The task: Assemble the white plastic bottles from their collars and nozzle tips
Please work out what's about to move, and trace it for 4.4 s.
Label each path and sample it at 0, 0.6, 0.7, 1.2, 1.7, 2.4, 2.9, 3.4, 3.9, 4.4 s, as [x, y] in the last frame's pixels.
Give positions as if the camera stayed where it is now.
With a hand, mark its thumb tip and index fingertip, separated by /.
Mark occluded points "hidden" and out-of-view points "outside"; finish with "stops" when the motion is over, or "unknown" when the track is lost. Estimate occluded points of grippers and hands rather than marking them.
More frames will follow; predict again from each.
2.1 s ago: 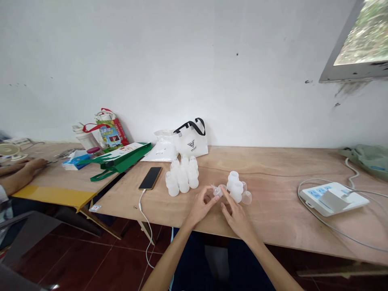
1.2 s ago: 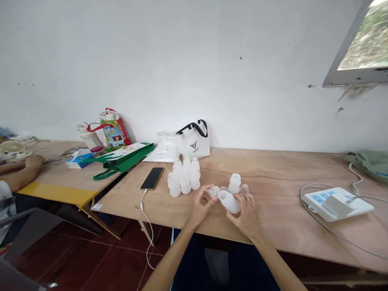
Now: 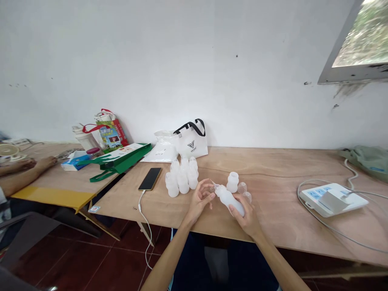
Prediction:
white plastic bottle: [232, 202] [228, 203] [227, 204] [228, 203] [229, 204] [250, 193] [236, 196] [235, 201] [236, 208] [221, 202]
white collar with nozzle tip: [219, 191] [216, 193] [217, 193] [217, 193] [217, 195] [241, 184] [224, 188] [221, 193] [222, 197] [214, 192]
clear plastic cap: [247, 197] [247, 197] [247, 197] [247, 197] [247, 197] [231, 199] [221, 200] [215, 191] [216, 193] [211, 188]
left hand: [215, 195]/[210, 180] [215, 196]/[211, 183] [215, 196]/[210, 184] [216, 197]/[211, 187] [216, 199]/[212, 185] [216, 195]/[218, 192] [221, 199]/[220, 190] [214, 190]/[214, 185] [216, 195]/[217, 188] [216, 196]/[212, 181]
right hand: [230, 205]/[228, 198] [227, 207]/[226, 202] [227, 207]/[226, 202] [227, 207]/[225, 202] [227, 208]/[226, 202] [246, 197]/[249, 192] [233, 202]/[233, 194] [237, 203]/[233, 192] [231, 204]/[228, 210] [221, 211]/[219, 196]

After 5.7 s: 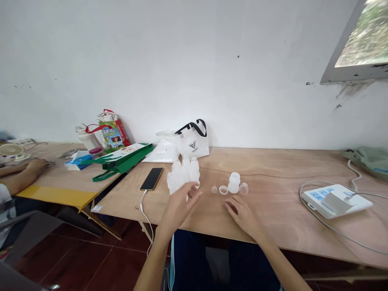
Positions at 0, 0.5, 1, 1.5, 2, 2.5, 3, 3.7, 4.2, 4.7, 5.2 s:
white screw collar ring: [224, 190] [224, 190] [224, 190] [224, 190] [224, 190] [224, 190] [224, 190] [227, 199] [228, 198] [223, 203] [221, 208]
translucent nozzle tip: [214, 189] [214, 189] [214, 189] [214, 189] [214, 189] [214, 189] [214, 189] [215, 195] [219, 198] [221, 201] [219, 205]
left hand: [200, 193]/[200, 188] [220, 204]/[222, 204] [220, 203]/[221, 202] [219, 202]/[221, 202] [220, 203]/[221, 202] [219, 202]/[221, 201] [216, 201]/[219, 192] [214, 199]/[219, 198] [219, 197]/[222, 197] [222, 200]/[221, 205] [221, 206]/[215, 207]
right hand: [228, 204]/[224, 205] [234, 201]/[231, 201] [234, 201]/[231, 202] [234, 201]/[231, 201] [234, 201]/[231, 201] [234, 201]/[232, 201] [234, 202]/[230, 198] [229, 203]/[229, 203] [228, 203]/[225, 196] [225, 208]/[221, 200] [225, 212]/[219, 205]

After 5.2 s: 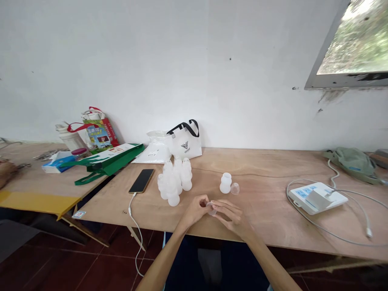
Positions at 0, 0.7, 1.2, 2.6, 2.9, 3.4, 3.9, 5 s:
white plastic bottle: [226, 183] [226, 183] [226, 183] [225, 204] [224, 206] [221, 208] [221, 204] [223, 210]
white screw collar ring: [212, 209] [214, 200] [210, 194] [210, 197] stops
translucent nozzle tip: [210, 207] [213, 199] [206, 191] [204, 195] [204, 195] [201, 192] [201, 191] [204, 193]
left hand: [213, 207]/[207, 209] [214, 199]/[211, 204] [212, 197]/[207, 188] [211, 198]/[209, 196] [210, 200]/[209, 194] [208, 195]/[209, 194] [209, 196]/[204, 182] [211, 204]/[207, 185]
right hand: [217, 213]/[211, 206] [218, 207]/[213, 205] [229, 197]/[227, 186] [223, 208]/[223, 199] [223, 202]/[222, 208] [218, 209]/[221, 203] [217, 204]/[223, 206] [222, 201]/[215, 207]

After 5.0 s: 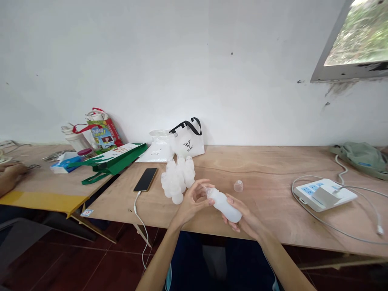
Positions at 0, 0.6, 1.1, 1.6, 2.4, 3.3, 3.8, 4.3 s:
white plastic bottle: [227, 208] [241, 186] [235, 190] [239, 196] [237, 210] [223, 196] [216, 193] [188, 189]
white screw collar ring: [213, 195] [235, 178] [226, 182] [226, 190] [223, 199] [224, 189] [216, 186] [187, 181]
translucent nozzle tip: [208, 191] [231, 174] [222, 177] [219, 186] [216, 196] hidden hidden hidden
clear plastic cap: [238, 186] [219, 191] [208, 194] [203, 184] [216, 196] [224, 185] [217, 182] [187, 176]
left hand: [215, 201]/[210, 183] [213, 195]/[211, 186] [213, 198]/[212, 191] [201, 182]/[203, 179] [218, 202]/[219, 190] [216, 196]/[211, 188] [233, 233]/[230, 229] [229, 234]/[225, 232]
right hand: [226, 199]/[219, 204] [237, 191]/[238, 184] [231, 195]/[230, 186] [233, 200]/[232, 194] [231, 201]/[227, 205] [222, 201]/[226, 199] [216, 199]/[220, 198] [190, 198]/[192, 186]

